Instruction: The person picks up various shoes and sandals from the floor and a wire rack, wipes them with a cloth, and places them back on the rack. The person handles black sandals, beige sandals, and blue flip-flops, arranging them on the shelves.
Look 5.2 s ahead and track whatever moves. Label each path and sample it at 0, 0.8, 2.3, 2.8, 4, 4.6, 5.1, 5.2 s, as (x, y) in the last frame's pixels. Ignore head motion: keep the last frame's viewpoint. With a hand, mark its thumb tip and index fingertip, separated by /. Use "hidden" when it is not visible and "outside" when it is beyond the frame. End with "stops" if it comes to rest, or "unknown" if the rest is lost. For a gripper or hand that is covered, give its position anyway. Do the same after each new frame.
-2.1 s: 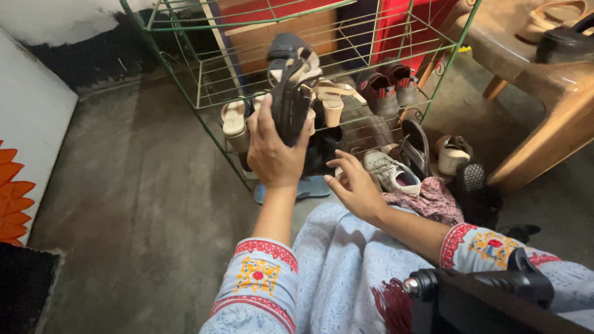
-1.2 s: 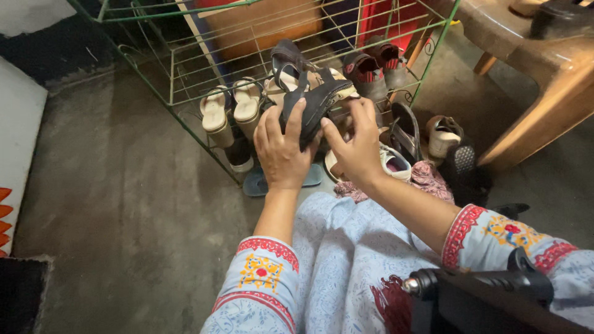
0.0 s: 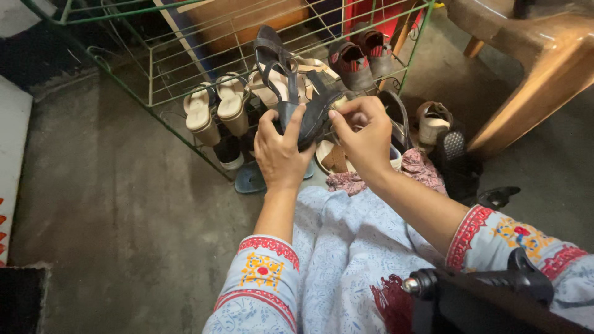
left hand: (314, 142)/(301, 105) (317, 147)/(303, 109) (314, 150)/(312, 112) (319, 149)/(314, 112) (319, 153)/(317, 112) stops
right hand: (332, 113)/(342, 113) (336, 117)/(339, 114) (326, 149)/(327, 137) (331, 141)/(336, 133) (349, 129)/(358, 125) (342, 135)/(345, 134) (347, 127)/(351, 126) (348, 126)/(352, 126)

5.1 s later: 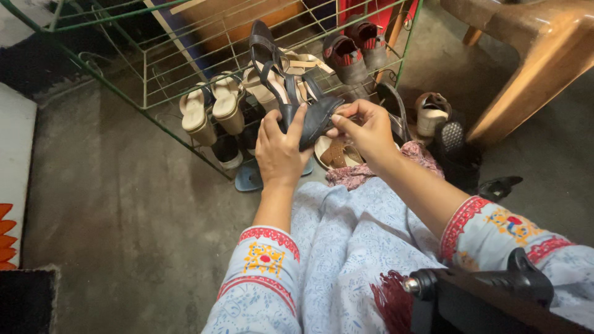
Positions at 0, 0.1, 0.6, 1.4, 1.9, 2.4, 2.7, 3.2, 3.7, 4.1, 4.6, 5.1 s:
black heeled sandal: (288, 87) (288, 88) (288, 88) (237, 74) (198, 56) (170, 46) (173, 48) (159, 56) (134, 47) (103, 49) (127, 49) (154, 43)
left hand: (312, 146)/(303, 105) (310, 148)/(305, 107) (310, 146)/(291, 101) (258, 108)/(211, 91) (223, 74)/(175, 68) (195, 65)/(142, 58) (195, 70)/(151, 48) (180, 88)/(157, 61) (140, 69)/(94, 50) (117, 67)/(72, 67) (148, 64)/(102, 61) (172, 59)/(125, 55)
right hand: (337, 119)/(342, 118) (339, 118)/(343, 117) (343, 107)/(347, 104) (314, 164)/(314, 163) (326, 175)/(318, 173) (327, 179)/(326, 176) (326, 178)/(325, 177) (328, 180)/(325, 179) (325, 182)/(324, 181) (327, 182)/(328, 181) (328, 182)/(329, 184) (332, 184)/(332, 186)

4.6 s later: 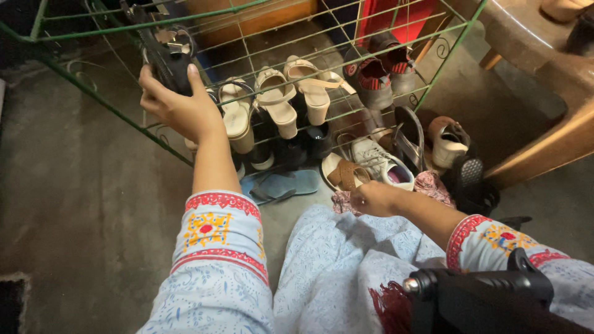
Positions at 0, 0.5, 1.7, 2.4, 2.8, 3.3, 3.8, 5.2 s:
black heeled sandal: (169, 50) (199, 47) (205, 97) stops
black heeled sandal: (513, 223) (513, 223) (513, 223) (513, 223) (513, 223) (495, 215) (486, 213) (425, 202)
left hand: (190, 70)/(145, 64) (218, 68)/(170, 60) (349, 189)/(344, 187) (383, 188)/(379, 186) (408, 186)/(403, 182) (408, 186)/(403, 184) (406, 187)/(401, 183) (404, 213)/(406, 148)
right hand: (358, 208)/(358, 209) (362, 210)/(361, 211) (389, 206)/(389, 203) (418, 207)/(419, 205) (443, 235)/(444, 224) (446, 233)/(447, 229) (442, 233)/(450, 226) (409, 216)/(402, 171)

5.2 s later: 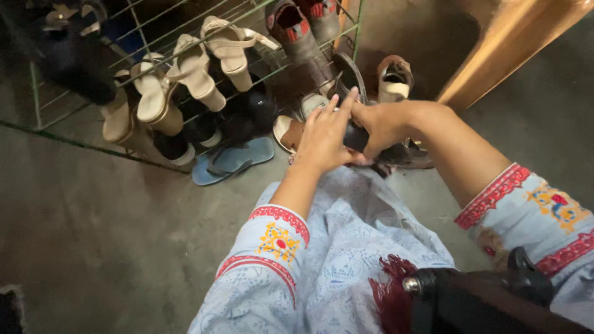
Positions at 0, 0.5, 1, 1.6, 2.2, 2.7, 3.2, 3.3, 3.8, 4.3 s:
black heeled sandal: (376, 144) (333, 140) (300, 124) (299, 144) (296, 141) (292, 138) (285, 139) (287, 138) (282, 139) (280, 134)
left hand: (362, 161)/(354, 88) (341, 143)/(329, 110) (308, 126)/(292, 118) (313, 142)/(306, 139) (321, 136)/(300, 114) (311, 144)/(291, 112) (306, 153)/(290, 116) (307, 151)/(289, 113) (305, 148)/(288, 108) (305, 141)/(280, 105)
right hand: (367, 162)/(355, 115) (345, 153)/(332, 117) (315, 113)/(321, 90) (312, 112)/(317, 105) (306, 121)/(312, 117) (310, 119)/(319, 108) (314, 127)/(325, 122) (312, 123)/(325, 122) (310, 133)/(313, 126) (304, 116)/(311, 114)

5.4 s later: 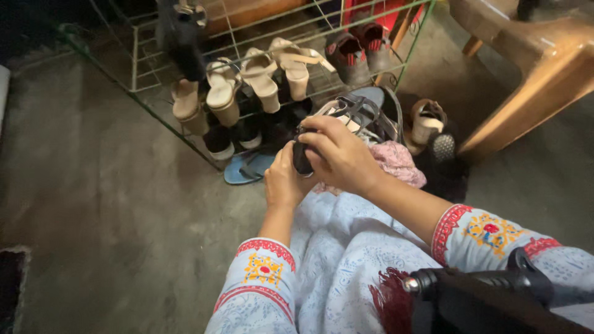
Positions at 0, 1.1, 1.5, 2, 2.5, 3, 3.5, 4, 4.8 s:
black heeled sandal: (339, 121) (177, 116) (90, 137) (78, 96) (81, 30) (76, 11) (89, 27) (102, 49) (102, 49)
left hand: (321, 171)/(292, 141) (222, 151)/(189, 149) (172, 154)/(129, 169) (161, 133)/(114, 146) (144, 74)/(94, 84) (138, 54)/(79, 56) (160, 80)/(87, 78) (220, 127)/(215, 135) (283, 172)/(278, 173)
right hand: (310, 154)/(304, 137) (324, 188)/(314, 169) (312, 186)/(302, 174) (303, 169)/(291, 153) (298, 161)/(293, 155) (301, 162)/(294, 159) (305, 162)/(296, 158) (314, 171)/(298, 159) (330, 181)/(325, 166)

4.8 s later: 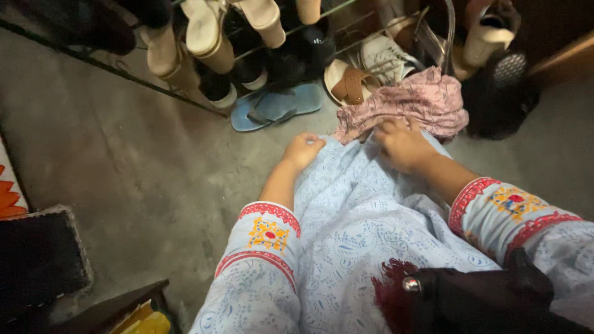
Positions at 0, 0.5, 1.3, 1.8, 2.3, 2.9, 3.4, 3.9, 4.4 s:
pink patterned cloth: (408, 105) (399, 115) (394, 128) (404, 140) (409, 150) stops
white sneaker: (387, 60) (387, 60) (387, 60) (387, 60) (387, 60) (415, 83) (424, 94) (412, 74) (373, 73)
left hand: (324, 142)/(317, 140) (327, 150)/(321, 147) (331, 150)/(324, 147) (332, 149)/(328, 147) (364, 141)/(357, 135) (375, 148)/(366, 118) (393, 140)/(381, 121) (379, 138)/(363, 117) (357, 119)/(345, 104)
right hand: (382, 158)/(376, 139) (401, 129)/(409, 125) (421, 139)/(423, 134) (441, 172)/(447, 167) (411, 144)/(407, 127) (402, 139)/(411, 120) (389, 135)/(394, 125) (393, 139)/(387, 113) (410, 152)/(402, 141)

